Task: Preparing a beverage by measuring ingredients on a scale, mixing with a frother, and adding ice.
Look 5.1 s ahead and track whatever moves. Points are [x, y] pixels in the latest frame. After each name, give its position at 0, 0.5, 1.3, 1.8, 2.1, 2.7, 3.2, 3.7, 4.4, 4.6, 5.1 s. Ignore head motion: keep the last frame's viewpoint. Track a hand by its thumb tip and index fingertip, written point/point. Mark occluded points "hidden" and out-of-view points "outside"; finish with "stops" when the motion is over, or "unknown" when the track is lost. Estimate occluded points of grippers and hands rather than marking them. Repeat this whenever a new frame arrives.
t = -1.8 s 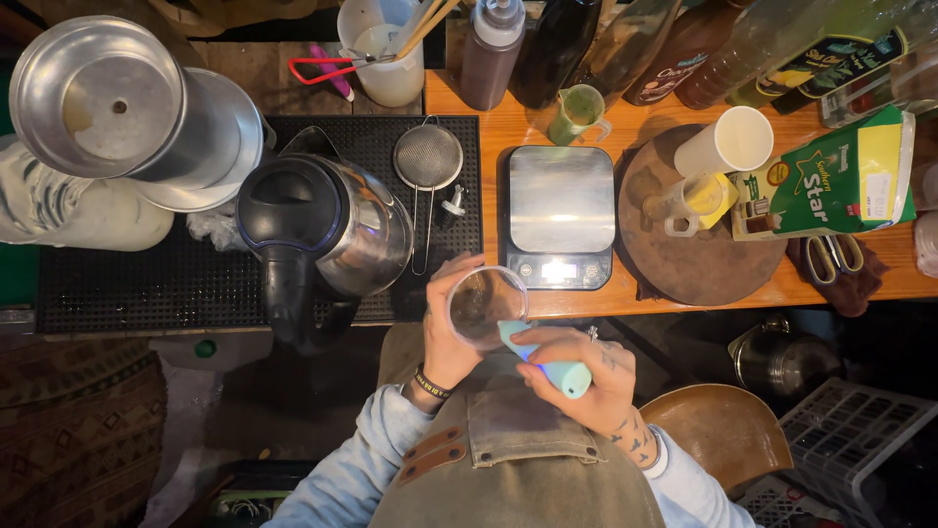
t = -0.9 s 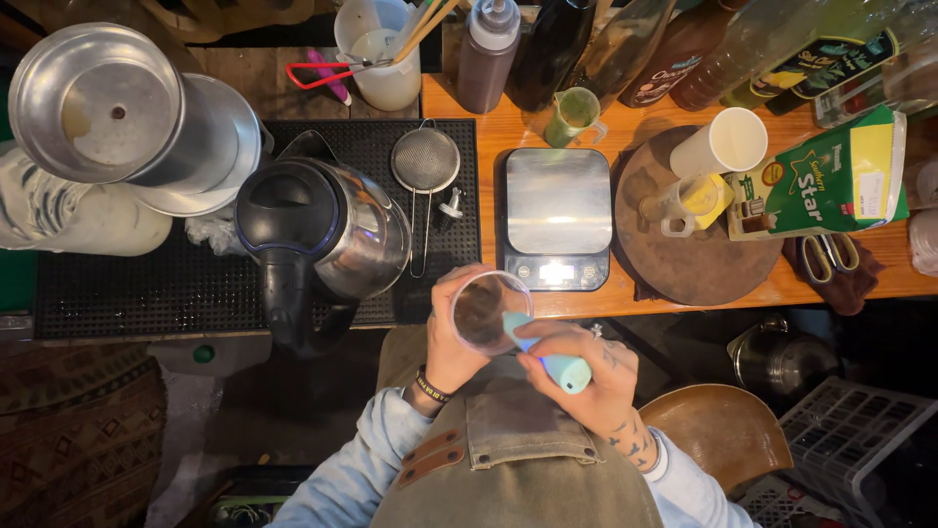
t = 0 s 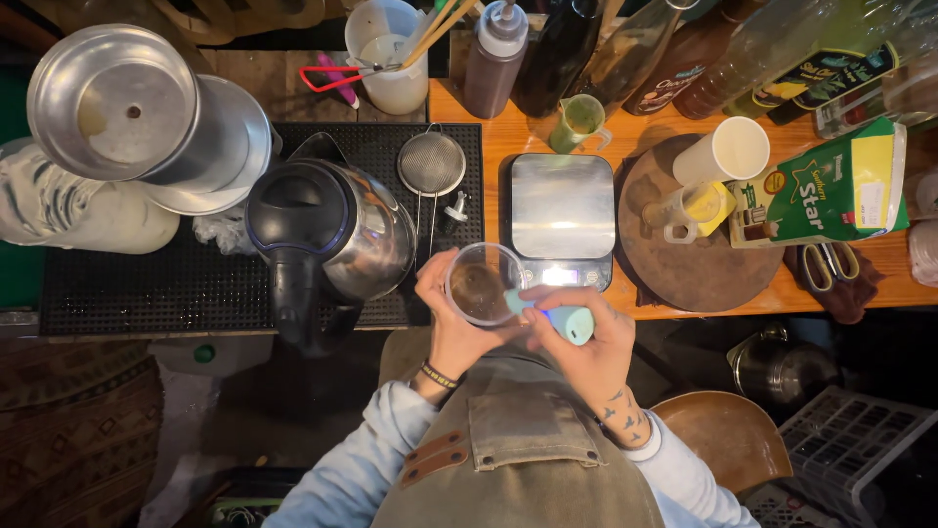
clear plastic cup: [484, 285] [494, 292] [500, 304] [500, 309] [496, 306] [491, 300] [491, 301] [488, 297] [485, 304] stops
mint handheld frother: [553, 314] [569, 324] [567, 342] [558, 344] [562, 344] [561, 344] [553, 348] [551, 340] [545, 348] [548, 351] [547, 358]
left hand: [529, 319]/[445, 259] [506, 323]/[484, 261] [525, 329]/[484, 277] [524, 333]/[483, 279] [519, 319]/[476, 274] [512, 312]/[465, 274] [519, 328]/[465, 269] [525, 324]/[469, 261] [516, 326]/[457, 274] [511, 321]/[455, 281] [501, 316]/[454, 283]
right hand: [518, 308]/[530, 311] [550, 314]/[563, 317] [534, 336]/[551, 340] [530, 339]/[543, 343] [533, 339]/[547, 340] [535, 341]/[551, 340] [522, 353]/[541, 346] [516, 336]/[529, 332] [519, 352]/[534, 346] [520, 350]/[537, 349] [522, 354]/[538, 355]

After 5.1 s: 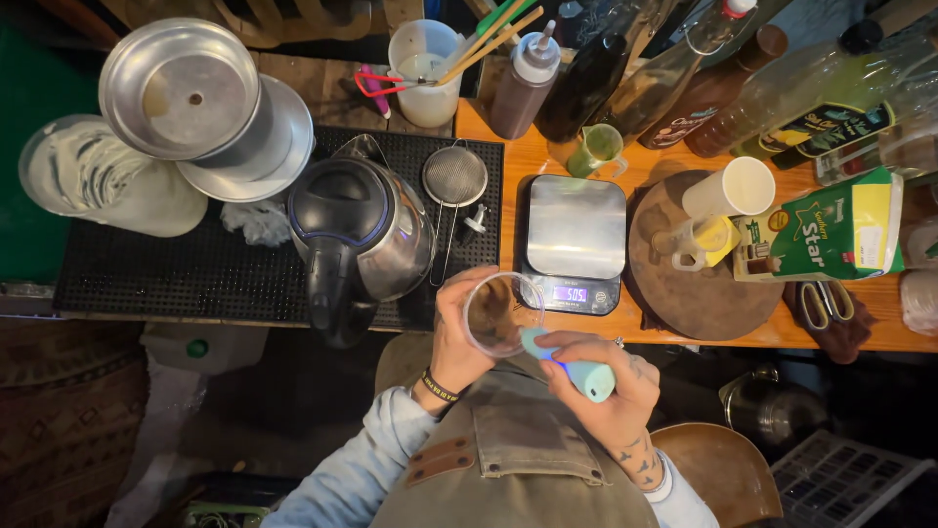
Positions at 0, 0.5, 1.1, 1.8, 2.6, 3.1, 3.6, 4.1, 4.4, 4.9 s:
left hand: [521, 323]/[479, 287] [529, 336]/[482, 287] [525, 328]/[479, 288] [533, 342]/[484, 288] [523, 332]/[476, 284] [530, 338]/[478, 284] [519, 325]/[468, 281] [525, 338]/[474, 284] [516, 326]/[471, 283] [521, 331]/[474, 284]
right hand: [544, 359]/[559, 361] [535, 366]/[553, 364] [540, 361]/[557, 363] [527, 367]/[547, 362] [533, 364]/[551, 363] [527, 367]/[546, 360] [534, 361]/[553, 364] stops

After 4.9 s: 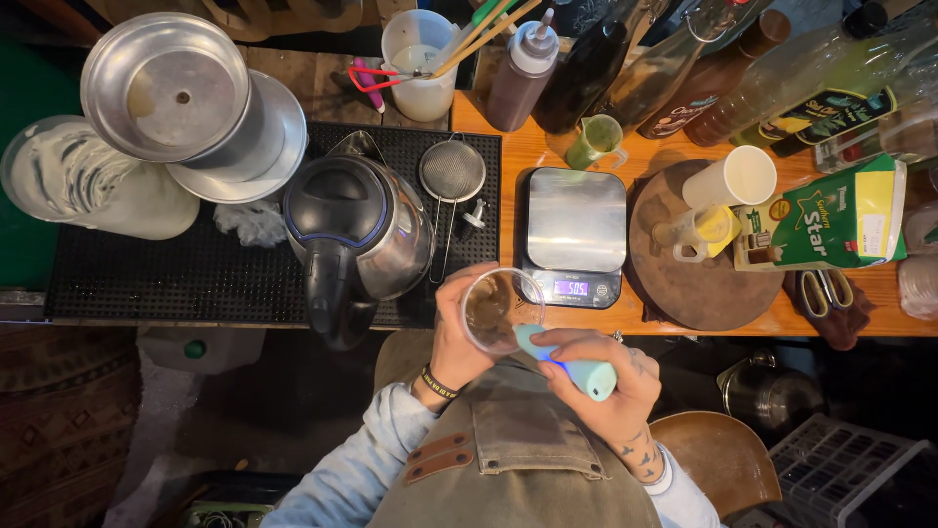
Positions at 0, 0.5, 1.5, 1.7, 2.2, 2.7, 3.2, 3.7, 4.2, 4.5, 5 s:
mint handheld frother: [567, 362] [572, 363] [576, 363] [573, 362] [571, 365] [580, 360] [600, 357] [556, 78] [439, 9] [461, 12] [670, 165]
left hand: [524, 329]/[476, 283] [525, 326]/[473, 281] [519, 325]/[473, 282] [524, 325]/[477, 284] [531, 334]/[485, 285] [526, 322]/[480, 280] [530, 326]/[466, 267] [523, 335]/[468, 271] [527, 338]/[475, 275] [523, 342]/[474, 277] [533, 350]/[487, 284]
right hand: [539, 361]/[560, 361] [544, 359]/[564, 361] [552, 355]/[567, 359] [548, 356]/[564, 358] [544, 361]/[562, 361] [553, 350]/[568, 352] [582, 341]/[594, 348] [524, 63]/[546, 55] [407, 6]/[428, 14] [433, 3]/[453, 3] [680, 159]/[683, 162]

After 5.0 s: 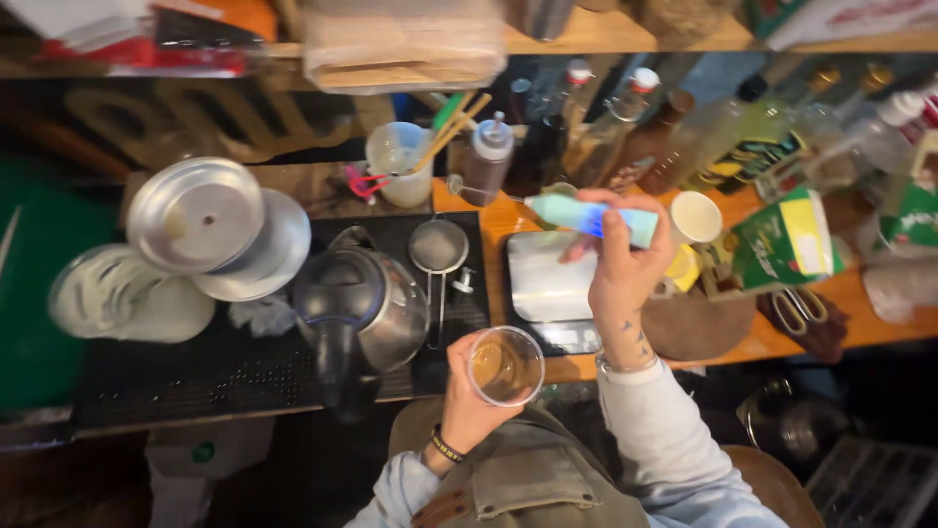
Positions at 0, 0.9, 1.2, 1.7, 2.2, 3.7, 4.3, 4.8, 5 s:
mint handheld frother: [591, 219] [650, 251] [624, 200] [597, 201] stops
thin metal stirring spoon: hidden hidden hidden hidden [401, 176] [504, 374] [505, 383] stops
left hand: [529, 396]/[477, 338] [540, 396]/[488, 337] [531, 393]/[473, 341] [527, 397]/[467, 346] [519, 401]/[458, 353] [528, 374]/[481, 326] [531, 385]/[483, 332] stops
right hand: [611, 210]/[615, 213] [628, 270]/[649, 240] [601, 201]/[640, 190] [596, 232]/[631, 201] [393, 166]/[388, 160] [543, 378]/[526, 386] [527, 378]/[515, 381] [529, 387]/[518, 395] [529, 388]/[517, 396]

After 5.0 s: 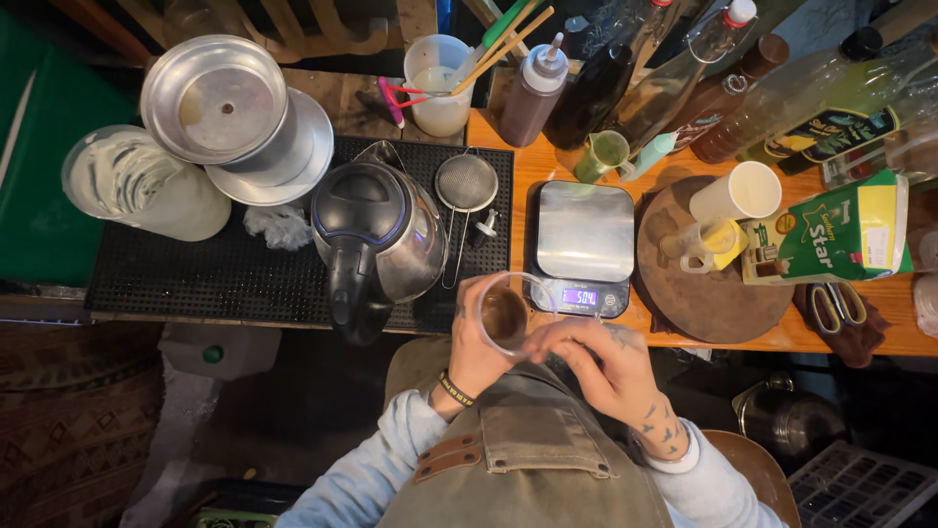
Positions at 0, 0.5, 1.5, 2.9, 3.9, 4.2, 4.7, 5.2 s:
clear plastic cup: [513, 314] [513, 314] [514, 310] [509, 307] [21, 458] outside outside outside
thin metal stirring spoon: [520, 337] [525, 328] [527, 317] [652, 303] hidden hidden hidden hidden
clear measuring jug with cream residue: [144, 185] [144, 185] [144, 185] [144, 185] [144, 185] [144, 185] [165, 126] [163, 124]
left hand: [543, 340]/[504, 275] [543, 332]/[502, 275] [548, 332]/[504, 272] [540, 329]/[494, 267] [91, 429]/outside outside outside outside
right hand: [548, 341]/[533, 347] [540, 329]/[529, 333] [545, 326]/[532, 330] [683, 286]/[663, 298] [385, 324]/[362, 300] [102, 257]/[189, 199] [140, 165]/[219, 133] outside

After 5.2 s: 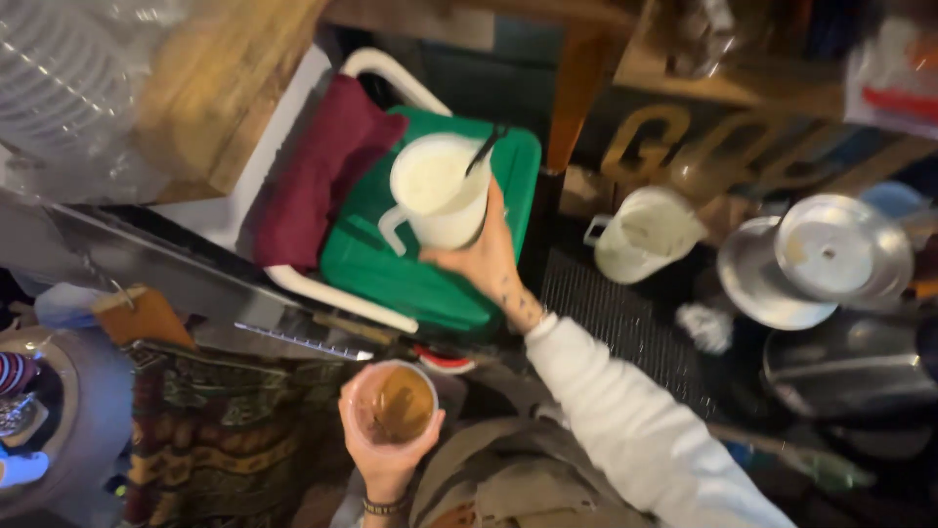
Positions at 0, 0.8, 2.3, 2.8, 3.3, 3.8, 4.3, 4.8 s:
clear plastic cup: [391, 405] [312, 422] [322, 393] [316, 399] [309, 402] [323, 397] [316, 401] [315, 405]
white pitcher of cream: [443, 191] [624, 346] [595, 336] stops
metal ice scoop: hidden hidden [423, 271] [441, 274] [455, 277] [460, 270] [414, 275] [398, 275]
left hand: [441, 410]/[370, 370] [354, 434]/[299, 385] [366, 402]/[303, 363] [359, 403]/[297, 367] [352, 406]/[292, 373] [365, 402]/[306, 366] [358, 404]/[299, 373] [355, 407]/[295, 374]
right hand: [428, 256]/[491, 175] [578, 358]/[653, 348] [435, 265]/[457, 292] [462, 262]/[445, 236] [460, 269]/[475, 273] [475, 287]/[468, 285] [442, 263]/[439, 268] [401, 246]/[417, 269]

